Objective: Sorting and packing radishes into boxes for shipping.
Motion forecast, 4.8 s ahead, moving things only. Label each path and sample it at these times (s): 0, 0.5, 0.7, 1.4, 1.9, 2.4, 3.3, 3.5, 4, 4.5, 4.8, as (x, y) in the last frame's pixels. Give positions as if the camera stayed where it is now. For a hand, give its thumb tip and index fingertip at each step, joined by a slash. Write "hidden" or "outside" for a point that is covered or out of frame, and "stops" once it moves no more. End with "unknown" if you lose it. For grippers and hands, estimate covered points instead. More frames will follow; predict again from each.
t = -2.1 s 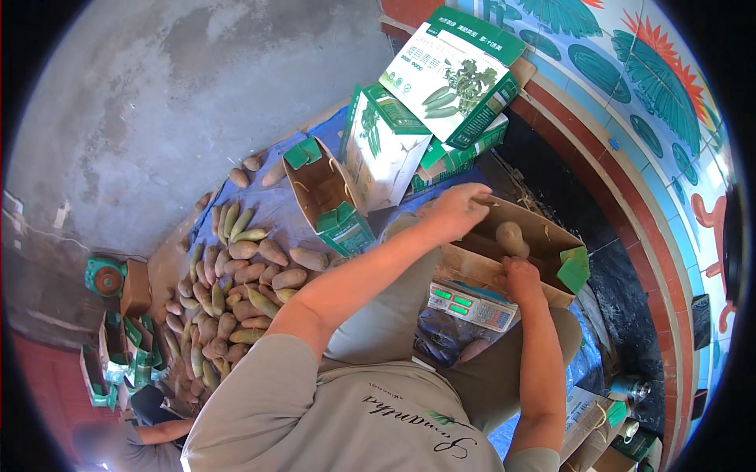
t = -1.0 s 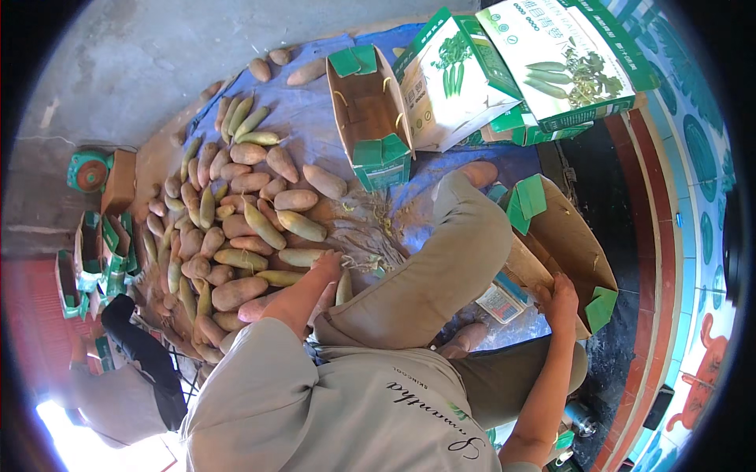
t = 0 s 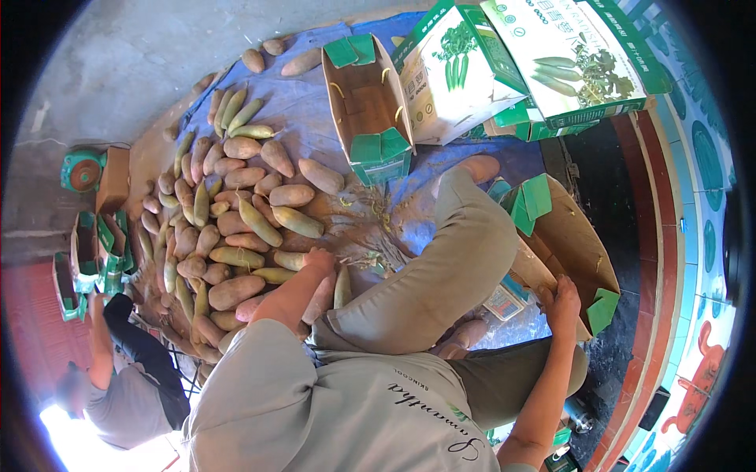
plump pale green radish: (295, 260) (339, 224) (374, 175) (576, 245) (547, 245) stops
thick brown radish: (320, 300) (320, 300) (320, 300) hidden hidden hidden hidden hidden (323, 294) (321, 265) (346, 171)
left hand: (333, 264)/(330, 259) (334, 207)/(343, 216) (345, 162)/(351, 186) (595, 217)/(590, 240) (414, 145)/(420, 145) (355, 260)/(352, 256) (336, 289)/(341, 266) (334, 281)/(332, 269) (331, 298)/(333, 285) (322, 273)/(317, 250) (337, 195)/(310, 168)
right hand: (548, 291)/(561, 277) (544, 289)/(557, 277) (538, 286)/(550, 274) (534, 283)/(546, 272) (538, 287)/(550, 274) (545, 292)/(555, 279) (548, 294)/(560, 279) (548, 292)/(559, 278) (545, 295)/(559, 282) (543, 288)/(553, 274) (539, 286)/(550, 277)

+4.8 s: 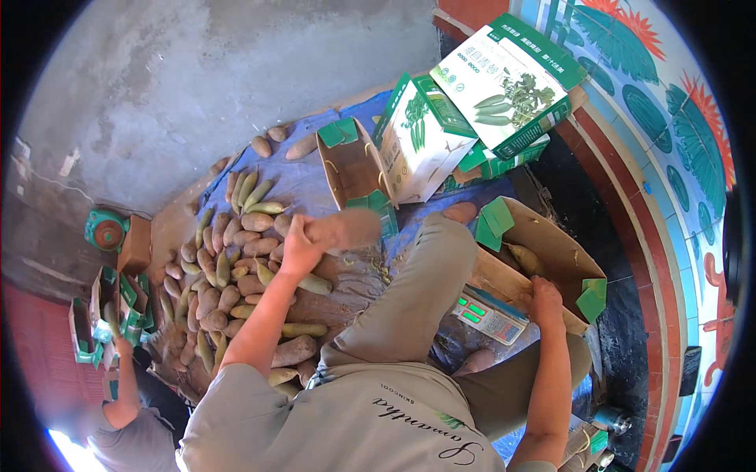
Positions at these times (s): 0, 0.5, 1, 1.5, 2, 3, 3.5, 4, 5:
thick brown radish: (345, 230) (510, 216) (521, 259) stops
large pinkish radish: (294, 350) (294, 350) (294, 350) (294, 350) (294, 350) (283, 352) (312, 346) (328, 267) (551, 251)
left hand: (337, 243)/(315, 224) (499, 220)/(490, 186) (544, 233)/(545, 213) (377, 225)/(379, 215) (322, 334)/(321, 329) (305, 368)/(301, 344) (321, 366)/(315, 342) (344, 283)/(319, 259) (542, 265)/(562, 233)
right hand: (526, 297)/(535, 286) (524, 296)/(533, 284) (526, 297)/(534, 283) (532, 295)/(539, 282) (537, 295)/(547, 277) (544, 294)/(552, 279) (539, 294)/(550, 278) (528, 294)/(536, 287) (521, 288)/(523, 282)

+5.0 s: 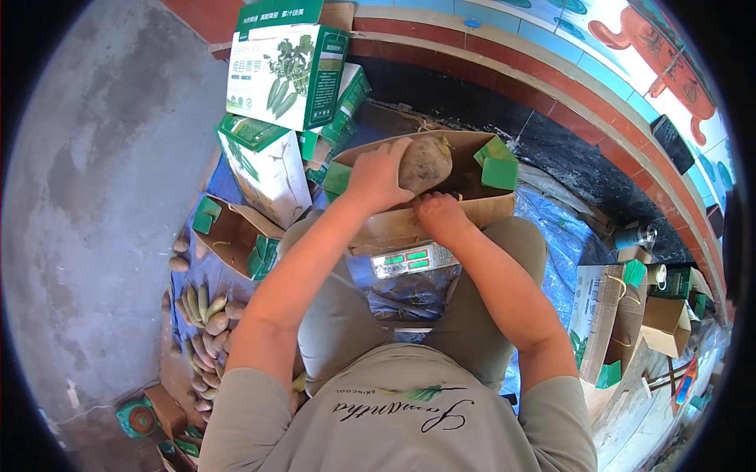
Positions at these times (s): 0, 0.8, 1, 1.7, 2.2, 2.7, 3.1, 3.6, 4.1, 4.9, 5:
open cardboard box with green flaps: (425, 189) (424, 185) (422, 184) (417, 183) (417, 182) (423, 178) (431, 173) (436, 166) (433, 170) (423, 176) (425, 178)
long green radish: (336, 348) (336, 348) (336, 348) (336, 348) (336, 348) (336, 348) (336, 348) (336, 348) (343, 358) (338, 365) (331, 370)
left hand: (415, 188)/(410, 145) (267, 261)/(265, 254) (274, 300)/(274, 296) (319, 377)/(313, 371) (346, 397)/(342, 389) (329, 392)/(320, 388) (306, 388)/(296, 381) (338, 364)/(331, 352) (358, 356)/(360, 342) (350, 363)/(347, 354) (348, 376)/(343, 360)
right hand: (429, 215)/(426, 209) (429, 210)/(429, 199) (423, 206)/(430, 192) (429, 199)/(435, 188) (439, 195)/(440, 181) (447, 192)/(450, 176) (454, 190)/(458, 174) (459, 189)/(465, 168) (456, 194)/(460, 177) (448, 199)/(451, 185) (448, 200)/(451, 186)

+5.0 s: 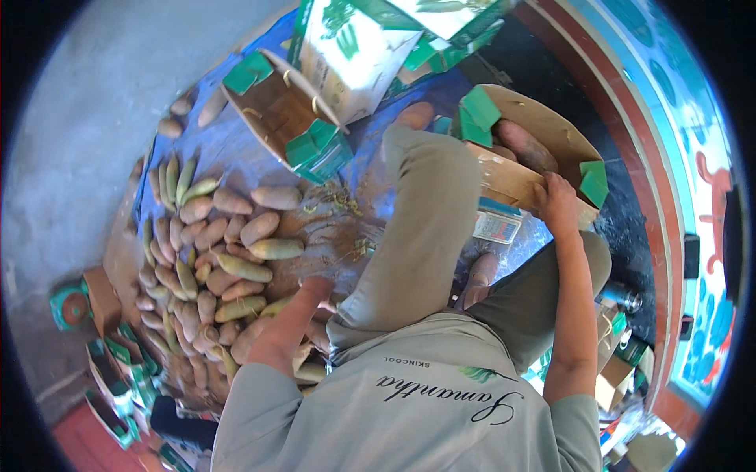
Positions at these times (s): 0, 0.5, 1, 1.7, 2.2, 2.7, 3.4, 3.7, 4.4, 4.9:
open cardboard box with green flaps: (529, 156) (527, 157) (518, 156) (516, 156) (514, 156) (520, 158) (525, 157) (514, 152) (500, 146) (557, 232)
long green radish: (330, 306) (314, 250) (458, 119) hidden hidden hidden hidden hidden hidden hidden
left hand: (334, 313)/(330, 293) (307, 266)/(285, 266) (383, 142)/(350, 127) (515, 132)/(513, 124) (505, 127)/(510, 117) (474, 107)/(476, 94) (495, 122)/(495, 112) (490, 159)/(494, 141) (465, 165)/(478, 152) (533, 204)/(531, 197)
right hand: (541, 187)/(548, 177) (531, 185)/(539, 182) (527, 183)/(530, 179) (524, 182)/(522, 175) (525, 184)/(524, 176) (535, 173)/(541, 168) (565, 161)/(568, 151) (566, 149)/(575, 135) (561, 147)/(558, 146) (591, 264)/(591, 268)

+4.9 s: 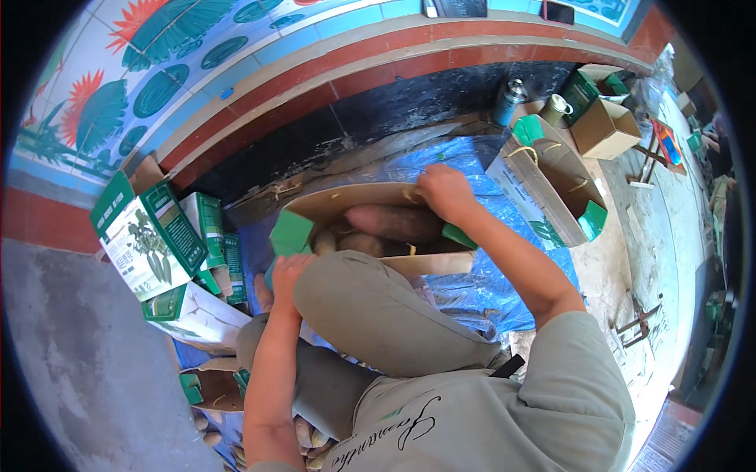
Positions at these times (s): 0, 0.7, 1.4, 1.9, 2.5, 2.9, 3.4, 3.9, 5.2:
open cardboard box with green flaps: (376, 228) (496, 246) (499, 233) (502, 230) (503, 228) (535, 256) (568, 285) (551, 295) (551, 295)
open cardboard box with green flaps: (547, 181) (547, 181) (547, 181) (547, 181) (547, 181) (547, 181) (547, 181) (547, 184) (371, 155)
left hand: (322, 270)/(316, 269) (338, 241)/(336, 231) (308, 247)/(305, 242) (304, 251)/(299, 247) (296, 263)/(292, 258) (297, 264)/(293, 259) (298, 267)/(295, 262) (299, 270)/(296, 265) (258, 267)/(252, 264)
right hand: (423, 190)/(429, 188) (548, 225)/(551, 223) (465, 245)/(473, 227) (484, 263)/(494, 243) (508, 265)/(513, 257) (547, 295)/(552, 289) (590, 321)/(593, 315) (585, 225)/(586, 212) (422, 183)/(421, 177)

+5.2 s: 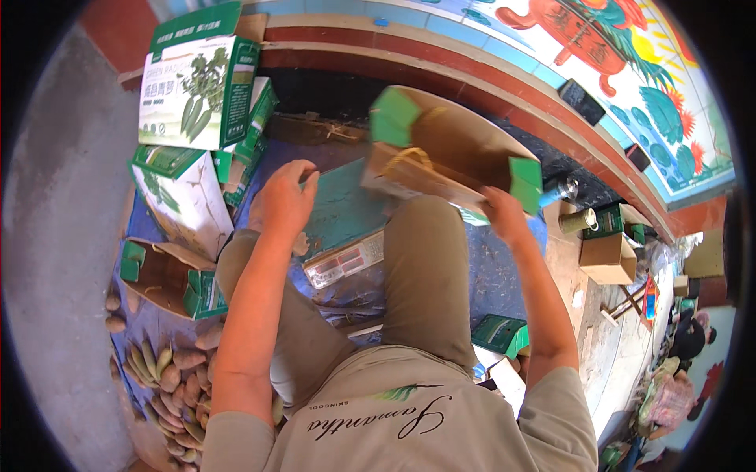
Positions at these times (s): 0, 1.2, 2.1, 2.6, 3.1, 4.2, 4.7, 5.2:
open cardboard box with green flaps: (499, 352) (499, 352) (514, 357) (533, 351) (527, 343) stops
open cardboard box with green flaps: (451, 156) (332, 179) (324, 176) (328, 178) (326, 184) stops
left hand: (317, 176)/(312, 169) (312, 224)/(312, 210) (314, 220)/(310, 208) (323, 220)/(315, 210) (319, 214)/(319, 213) (335, 225)/(329, 220) (321, 226)/(318, 217) (324, 230)/(321, 218)
right hand: (485, 204)/(486, 198) (464, 211)/(465, 199) (533, 320)/(534, 319) (587, 318)/(587, 319) (553, 267)/(554, 265) (516, 234)/(515, 230) (522, 229)/(519, 227) (511, 229)/(510, 227)

